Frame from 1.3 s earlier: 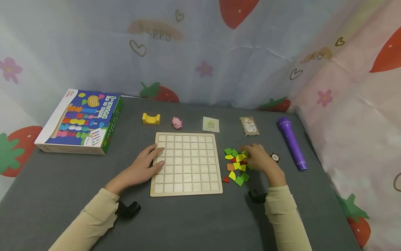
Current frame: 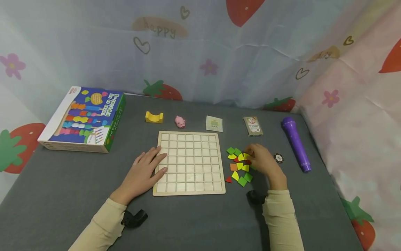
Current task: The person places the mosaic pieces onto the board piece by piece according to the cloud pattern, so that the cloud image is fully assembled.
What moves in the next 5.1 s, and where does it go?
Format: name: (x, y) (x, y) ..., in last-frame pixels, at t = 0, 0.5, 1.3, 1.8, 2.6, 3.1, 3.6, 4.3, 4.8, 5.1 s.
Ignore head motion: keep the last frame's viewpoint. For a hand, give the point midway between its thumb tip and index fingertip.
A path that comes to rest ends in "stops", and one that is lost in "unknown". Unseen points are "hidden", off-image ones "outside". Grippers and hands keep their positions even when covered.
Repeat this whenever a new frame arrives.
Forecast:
yellow quarter-circle mosaic piece: (247, 155) (228, 146) (180, 143) (180, 142) (181, 145) stops
right hand: (240, 153) (223, 144) (177, 140) (178, 141) (180, 144) (195, 141) (236, 151) (239, 155) (232, 164) (229, 164)

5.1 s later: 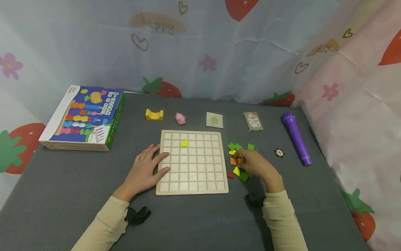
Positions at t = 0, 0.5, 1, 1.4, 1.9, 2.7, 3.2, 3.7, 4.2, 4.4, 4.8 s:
orange square mosaic piece: (234, 161) (229, 156) (202, 144) (192, 143) stops
right hand: (230, 161) (225, 156) (201, 144) (191, 143) (191, 143) (215, 144) (237, 150) stops

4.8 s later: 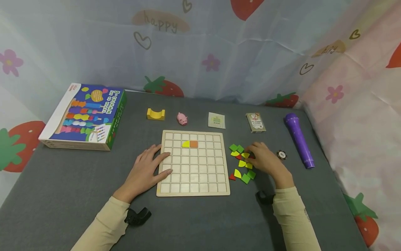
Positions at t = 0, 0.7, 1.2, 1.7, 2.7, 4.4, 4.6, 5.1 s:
yellow quarter-circle mosaic piece: (246, 155) (234, 149) (209, 143) (203, 143) stops
yellow quarter-circle mosaic piece: (242, 164) (242, 164) hidden hidden hidden (241, 164) (239, 163) (219, 151)
right hand: (239, 154) (229, 150) (206, 144) (200, 144) (209, 142) (235, 161) (233, 160) (214, 151)

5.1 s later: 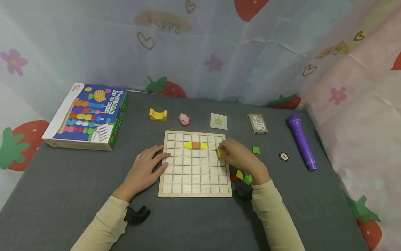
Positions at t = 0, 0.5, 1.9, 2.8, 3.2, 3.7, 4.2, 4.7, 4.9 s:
yellow quarter-circle mosaic piece: (221, 152) (214, 151) stops
yellow quarter-circle mosaic piece: (251, 168) (251, 168) (251, 168) (248, 166) (247, 165) (246, 165) (233, 162) (218, 162) (216, 161)
right hand: (216, 152) (209, 151) (224, 149) (242, 164) (242, 164) (240, 163) (227, 162) (214, 160) (211, 161)

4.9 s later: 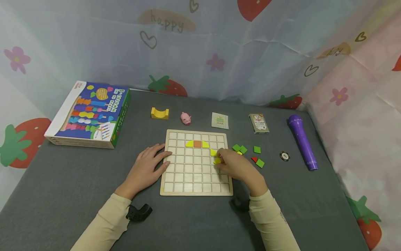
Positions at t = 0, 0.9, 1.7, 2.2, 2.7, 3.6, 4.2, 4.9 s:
yellow quarter-circle mosaic piece: (241, 174) (241, 174) (241, 174) (241, 174) (240, 173) (240, 165) (227, 157) (184, 148)
right hand: (213, 160) (210, 159) (210, 159) (229, 154) (238, 167) (234, 166) (222, 156) (184, 148)

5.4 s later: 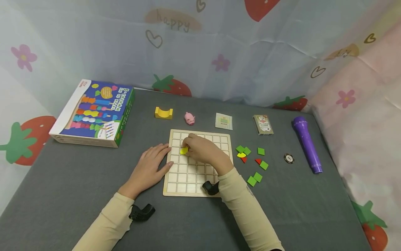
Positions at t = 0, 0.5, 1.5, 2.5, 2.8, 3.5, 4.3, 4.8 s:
yellow quarter-circle mosaic piece: (241, 155) (241, 155) (241, 153) (240, 156) (239, 157) (227, 152) (188, 157) (185, 159)
right hand: (184, 148) (184, 149) (232, 152) (235, 155) (233, 156) (224, 153) (187, 157) (185, 158)

